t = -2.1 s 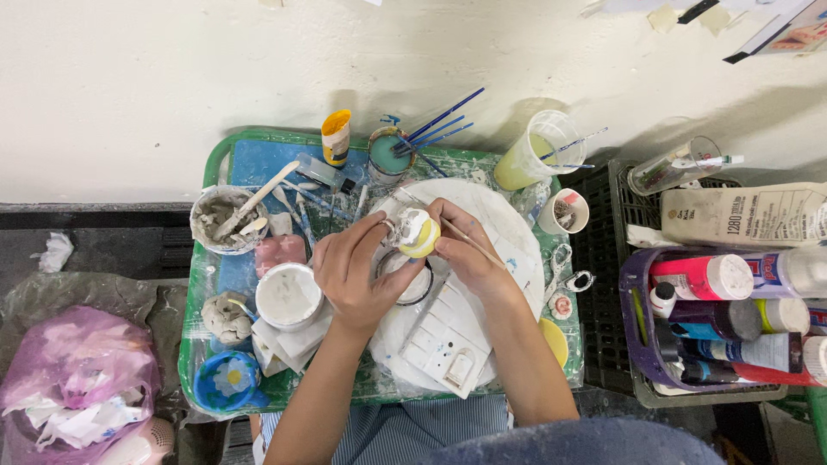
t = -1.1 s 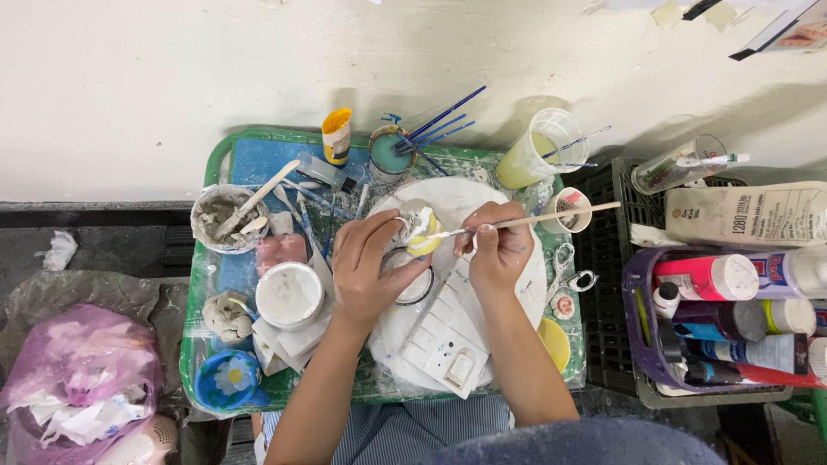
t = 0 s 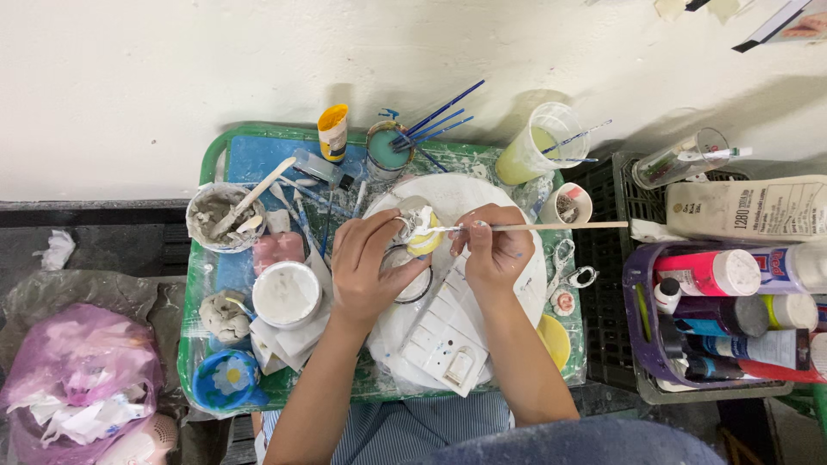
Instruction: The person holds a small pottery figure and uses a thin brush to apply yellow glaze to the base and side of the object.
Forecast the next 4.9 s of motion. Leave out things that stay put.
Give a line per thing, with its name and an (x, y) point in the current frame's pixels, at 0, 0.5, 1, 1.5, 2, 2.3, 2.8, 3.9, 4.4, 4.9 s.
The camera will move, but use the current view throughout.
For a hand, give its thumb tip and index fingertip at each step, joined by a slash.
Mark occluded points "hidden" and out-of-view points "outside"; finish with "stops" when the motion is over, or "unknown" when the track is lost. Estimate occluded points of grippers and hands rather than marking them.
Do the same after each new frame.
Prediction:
thin wooden-handled brush: (527, 227) (530, 217) (540, 238) (538, 249) (538, 241) (532, 250) (532, 250) (539, 244) (542, 242) (543, 250)
right hand: (481, 220)/(475, 220) (488, 213)/(480, 217) (502, 228)/(487, 224) (492, 238)/(476, 236) (493, 236)/(484, 232) (480, 241)/(473, 236) (480, 241)/(472, 236) (492, 235)/(483, 232) (496, 234)/(487, 228) (498, 241)/(490, 235)

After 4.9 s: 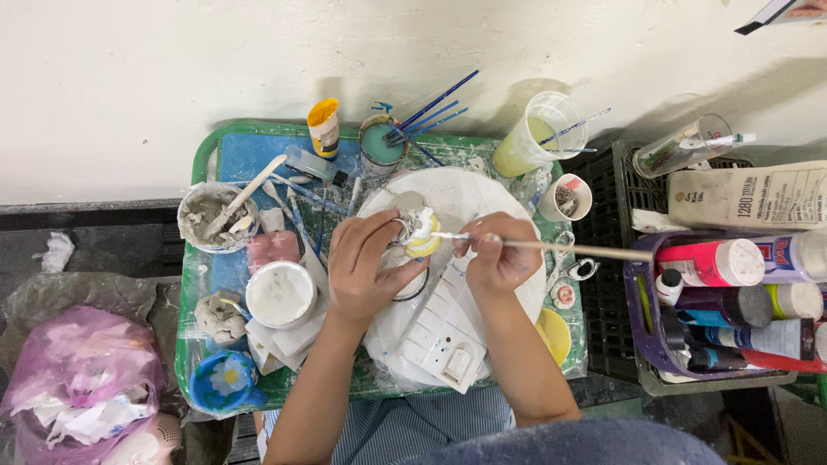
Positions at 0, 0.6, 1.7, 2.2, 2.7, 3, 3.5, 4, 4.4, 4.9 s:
thin wooden-handled brush: (539, 244) (517, 274) (519, 275) (522, 273) (531, 276) (521, 278) (528, 272) (537, 226) stops
right hand: (493, 235)/(485, 229) (459, 248)/(461, 244) (465, 247)/(462, 244) (468, 246)/(465, 243) (479, 251)/(475, 243) (467, 251)/(464, 245) (475, 247)/(469, 241) (507, 223)/(492, 224) (494, 222)/(483, 225) (496, 218)/(486, 222)

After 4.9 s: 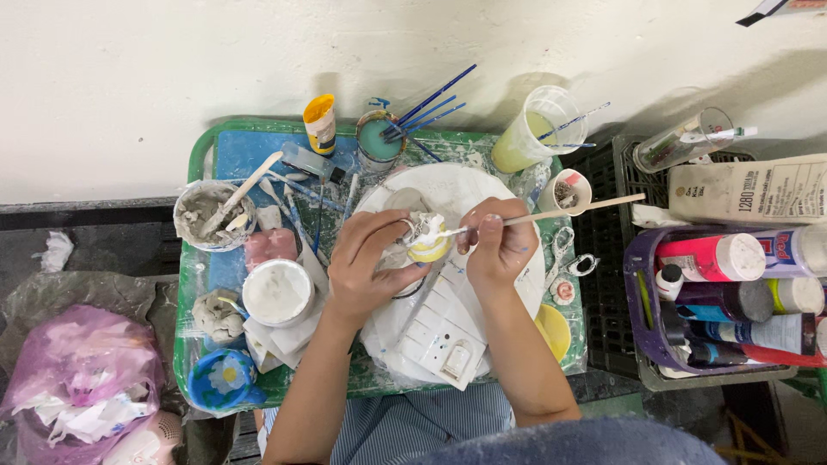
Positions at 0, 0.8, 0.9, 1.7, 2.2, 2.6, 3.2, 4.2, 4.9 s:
small yellow and white pottery figure: (426, 238) (427, 239) (428, 238) (427, 240) (427, 239) (427, 240) (426, 239) (406, 228) (400, 218)
thin wooden-handled brush: (539, 216) (545, 196) (543, 196) (540, 203) (545, 205) (543, 206) (543, 207) (461, 229) (501, 225)
left hand: (428, 261)/(402, 229) (430, 261)/(402, 229) (430, 260)/(401, 229) (430, 260)/(402, 229) (432, 261)/(402, 229) (431, 261)/(402, 229) (430, 260)/(402, 229) (413, 248)/(374, 224) (398, 238)/(369, 212)
right hand: (494, 214)/(484, 218) (522, 193)/(502, 204) (521, 195)/(501, 206) (516, 204)/(493, 211) (522, 205)/(499, 210) (517, 207)/(495, 214) (518, 205)/(495, 212) (409, 256)/(433, 213) (475, 208)/(469, 189)

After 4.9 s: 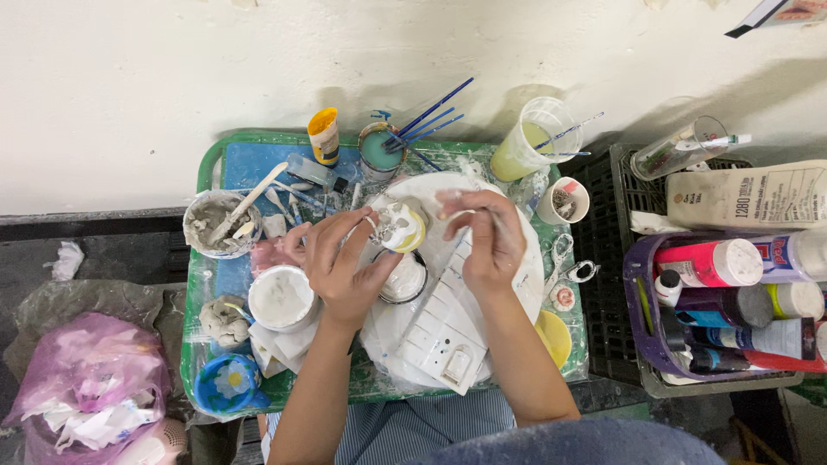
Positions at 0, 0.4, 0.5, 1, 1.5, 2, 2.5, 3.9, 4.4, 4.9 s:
thin wooden-handled brush: (500, 233) (524, 231) (522, 234) (520, 230) (526, 230) (527, 230) (528, 230) (515, 230) (505, 241) (505, 240)
left hand: (401, 246)/(372, 221) (404, 249)/(376, 223) (407, 247)/(378, 222) (411, 247)/(387, 226) (413, 250)/(387, 228) (413, 248)/(388, 227) (412, 249)/(388, 226) (410, 259)/(385, 219) stops
right hand: (475, 217)/(469, 199) (472, 234)/(473, 229) (468, 234)/(470, 229) (464, 234)/(464, 229) (469, 231)/(468, 227) (471, 228)/(470, 227) (474, 226)/(474, 224) (475, 228)/(481, 223) (465, 232)/(473, 229) (462, 231)/(473, 227)

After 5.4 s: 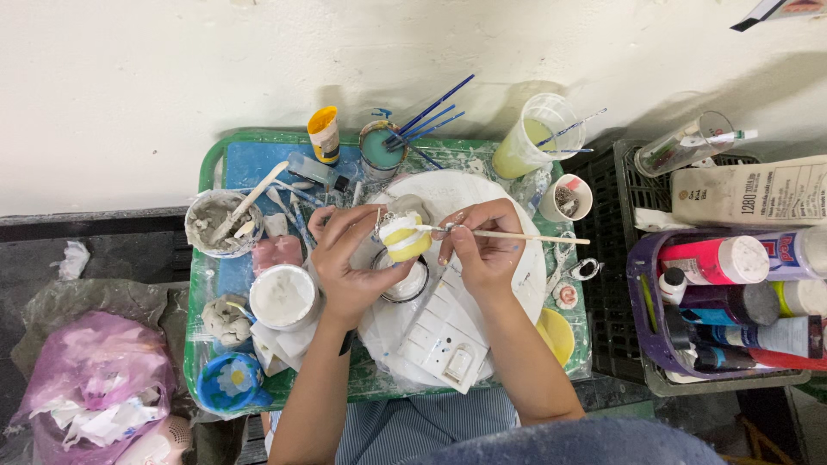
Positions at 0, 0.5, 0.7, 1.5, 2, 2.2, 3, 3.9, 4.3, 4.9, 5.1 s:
small yellow and white pottery figure: (404, 236) (402, 236) (402, 236) (406, 267) (404, 251) (405, 249) (406, 248) (403, 248) (401, 247) (403, 245) (411, 246)
thin wooden-handled brush: (504, 235) (506, 231) (507, 229) (484, 216) (496, 232) (495, 231) (497, 228) (498, 225) (499, 225) (509, 224) (507, 228)
left hand: (412, 255)/(382, 217) (410, 255)/(381, 218) (410, 255)/(383, 217) (403, 295)/(414, 245) (399, 273)/(410, 237) (399, 272)/(411, 236) (401, 272)/(411, 235) (398, 273)/(409, 236) (398, 272)/(409, 234) (403, 270)/(405, 230) (411, 273)/(408, 229)
right hand: (460, 225)/(470, 222) (464, 221)/(473, 219) (469, 217)/(480, 216) (483, 222)/(472, 223) (465, 232)/(465, 229) (463, 231)/(465, 227) (463, 224)/(466, 220) (465, 221)/(469, 216) (464, 218)/(471, 214) (479, 214)/(485, 208) (474, 221)/(484, 211)

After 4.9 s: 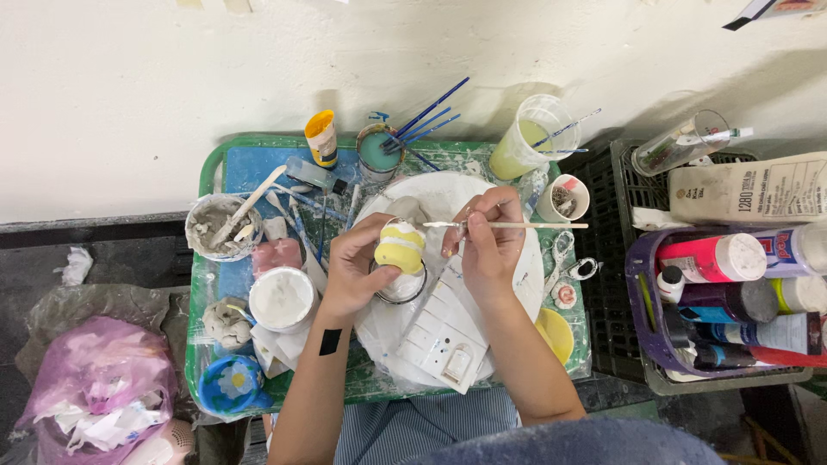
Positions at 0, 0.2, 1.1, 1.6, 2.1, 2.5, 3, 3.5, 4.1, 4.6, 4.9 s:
small yellow and white pottery figure: (401, 247) (409, 248) (418, 246) (469, 297) (478, 313) (475, 321) (498, 329) (500, 314) (503, 297) (505, 280) (503, 277)
thin wooden-handled brush: (505, 225) (503, 229) (524, 223) (528, 368) (510, 349) (511, 353) (518, 346) (548, 360) (585, 378) (560, 342) (543, 336)
white rectangular plastic board: (452, 319) (452, 319) (452, 319) (452, 319) (452, 319) (452, 319) (488, 303) (508, 311) (500, 288) (494, 270) (489, 264)
left hand: (400, 272)/(403, 232) (409, 275)/(406, 232) (423, 266)/(393, 237) (453, 318)/(455, 287) (460, 322)/(468, 307) (454, 358)/(459, 334) (477, 354)/(512, 327) (505, 289)/(529, 279) (489, 281)/(515, 263) (472, 281)/(499, 257) (471, 280)/(497, 255)
right hand: (475, 216)/(481, 209) (471, 222)/(480, 212) (505, 209)/(499, 212) (494, 324)/(519, 299) (467, 339)/(503, 313) (466, 340)/(505, 320) (477, 342)/(502, 310) (564, 332)/(564, 316) (560, 346)/(556, 340) (525, 321)/(534, 321) (508, 311)/(521, 313)

